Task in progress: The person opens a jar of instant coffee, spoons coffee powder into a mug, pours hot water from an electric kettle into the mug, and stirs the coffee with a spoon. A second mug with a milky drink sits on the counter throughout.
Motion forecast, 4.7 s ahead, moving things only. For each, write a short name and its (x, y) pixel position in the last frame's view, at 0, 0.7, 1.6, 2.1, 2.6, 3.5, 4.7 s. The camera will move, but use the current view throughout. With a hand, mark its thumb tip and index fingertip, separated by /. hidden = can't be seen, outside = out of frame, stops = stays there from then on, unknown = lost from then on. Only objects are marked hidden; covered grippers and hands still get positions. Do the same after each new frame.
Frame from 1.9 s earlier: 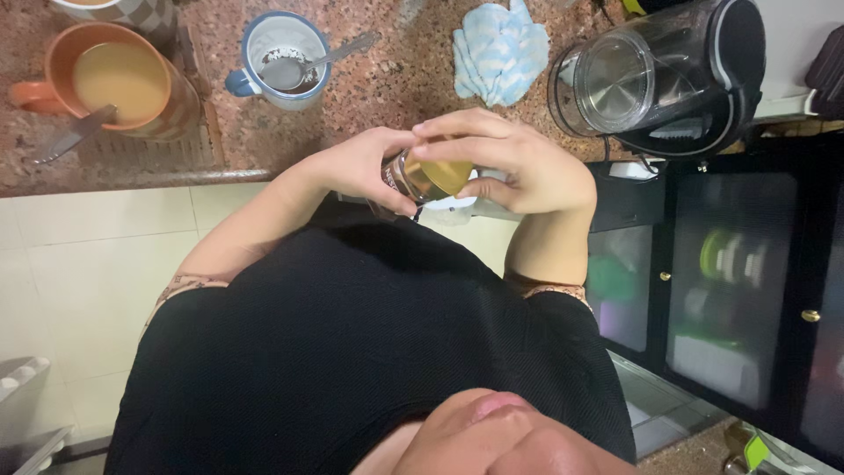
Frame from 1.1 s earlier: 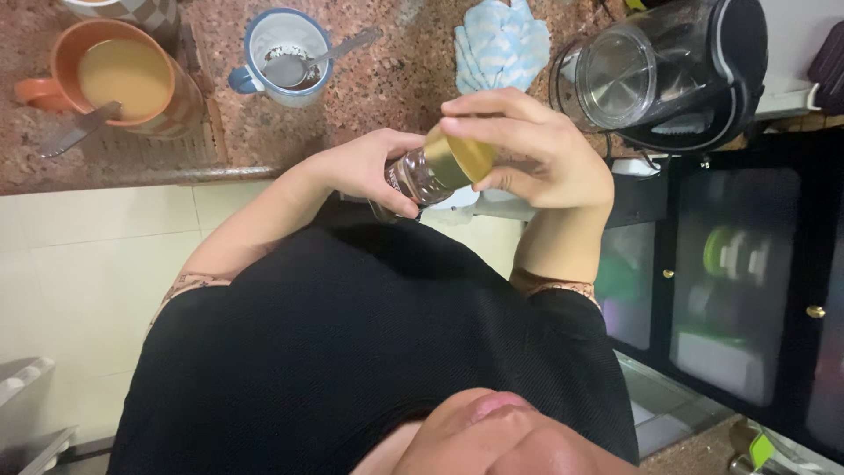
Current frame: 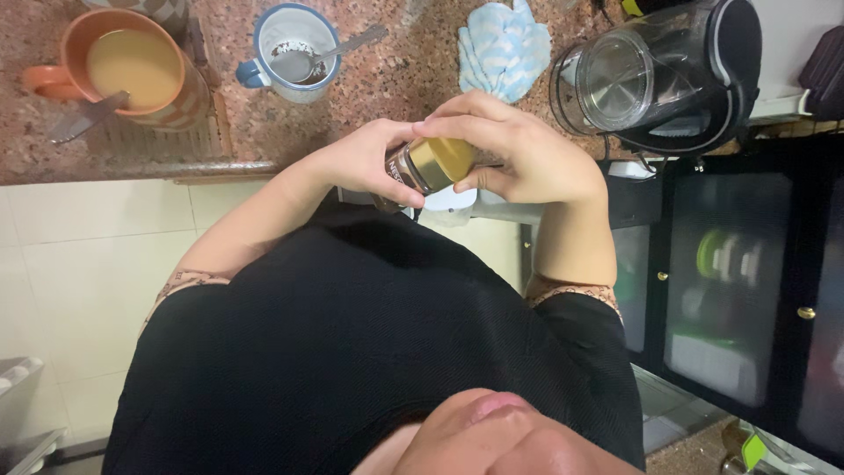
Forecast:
glass instant coffee jar: (402, 172) (407, 160) (409, 132) (417, 117) (413, 86) (428, 19) (439, 9)
gold jar lid: (442, 158) (445, 142) (428, 103) (436, 87) (425, 63) outside outside
left hand: (416, 206)/(445, 151) (429, 198)/(437, 145) (439, 147)/(423, 91) (441, 133)/(426, 74) (440, 99)/(414, 39) (453, 33)/outside (424, 93)/(426, 73)
right hand: (460, 196)/(422, 129) (448, 188)/(431, 106) (408, 107)/(424, 74) (433, 84)/(450, 39) (467, 143)/(478, 118) (467, 143)/(469, 129) (710, 134)/(744, 139)

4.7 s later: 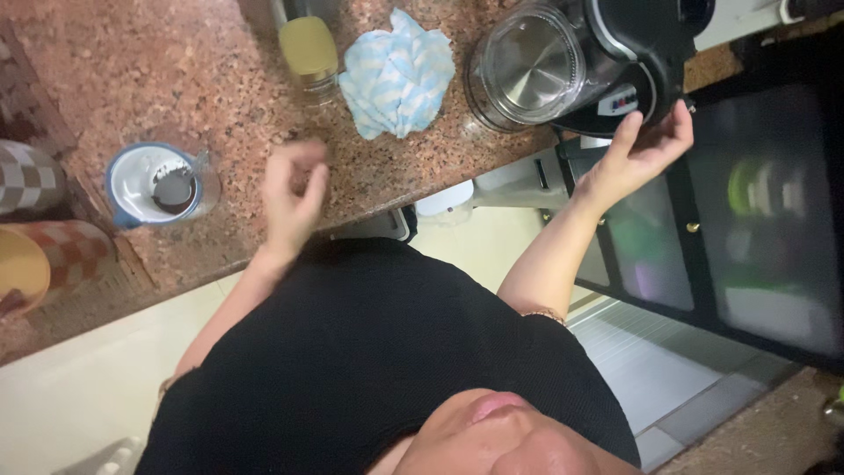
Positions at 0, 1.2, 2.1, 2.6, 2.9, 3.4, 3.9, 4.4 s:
glass electric kettle with black lid and handle: (574, 58) (549, 67) (351, 225) (309, 237) (303, 234) (293, 227) (283, 224) (268, 210)
left hand: (323, 169)/(317, 152) (386, 177)/(391, 168) (300, 283)/(259, 259) (264, 297)/(224, 260) (261, 292)/(226, 253) (262, 290)/(232, 246) (265, 286)/(247, 244) (229, 242)/(216, 222)
right hand: (634, 114)/(676, 106) (600, 160)/(617, 146) (437, 270)/(444, 226) (387, 284)/(401, 243) (374, 289)/(397, 245) (358, 276)/(380, 233) (346, 249)/(363, 223) (315, 221)/(332, 201)

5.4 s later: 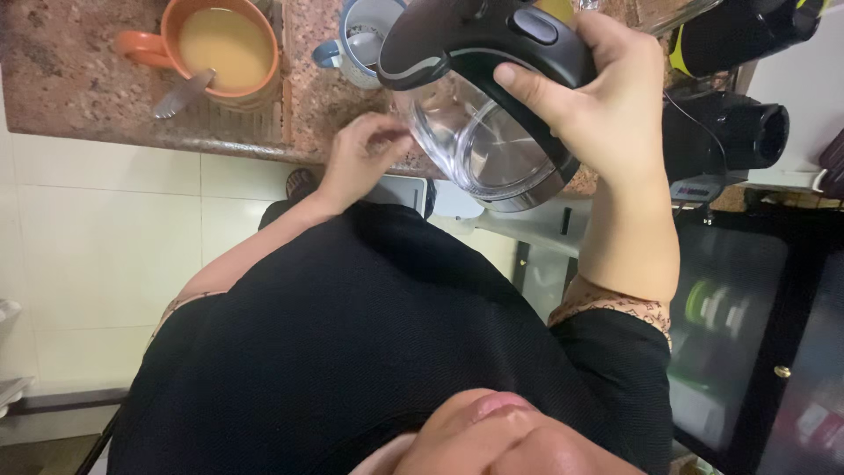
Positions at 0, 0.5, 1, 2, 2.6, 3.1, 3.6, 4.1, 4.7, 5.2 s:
glass electric kettle with black lid and handle: (483, 98) (475, 95) (479, 94) (480, 89) (483, 82) (494, 78) (489, 74) stops
left hand: (408, 143)/(406, 128) (414, 153)/(418, 136) (416, 154)/(423, 141) (418, 152)/(427, 146) (415, 149)/(426, 141) (407, 142)/(416, 137) (404, 140)/(414, 137) (403, 142)/(412, 136) (404, 142)/(413, 138) (409, 147)/(411, 148)
right hand: (508, 79)/(544, 59) (490, 71)/(524, 9) (478, 59)/outside (475, 38)/outside (481, 15)/outside (490, 6)/outside (482, 7)/outside (479, 3)/outside (477, 2)/outside (478, 6)/outside

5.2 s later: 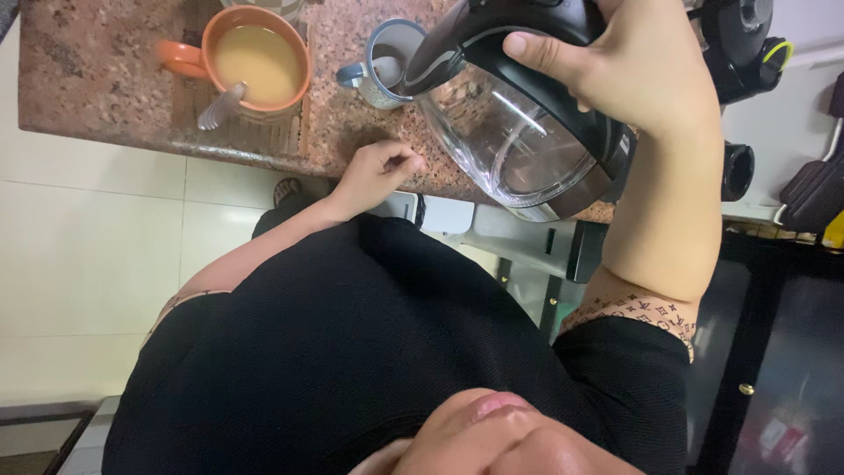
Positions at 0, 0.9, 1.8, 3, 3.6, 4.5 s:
left hand: (419, 163)/(421, 164) (417, 175)/(408, 177) stops
right hand: (513, 43)/outside (503, 51)/outside (508, 60)/outside (509, 60)/outside (510, 62)/outside (503, 61)/outside

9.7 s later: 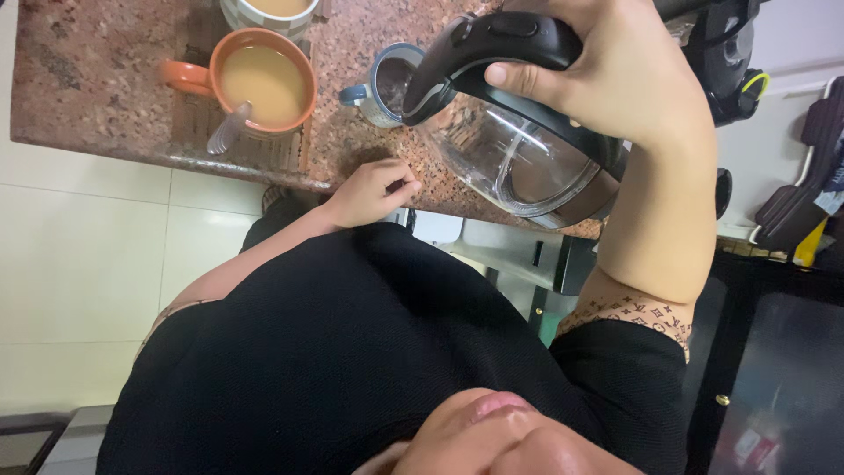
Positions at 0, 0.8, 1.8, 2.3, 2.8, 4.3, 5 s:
glass electric kettle with black lid and handle: (514, 116) (513, 117) (509, 146) (555, 170) (612, 193) (667, 174) (658, 167)
left hand: (416, 188)/(408, 189) (418, 187)/(410, 189) (405, 167)/(403, 168) (457, 179)/(458, 167) (509, 187)/(512, 178) (514, 220)/(514, 219) (501, 218)/(501, 215)
right hand: (497, 81)/(510, 11) (495, 80)/(510, 13) (567, 171)/(585, 165) (607, 250)/(617, 225) (646, 268)/(645, 250) (673, 252)/(664, 243) (663, 233)/(657, 227)

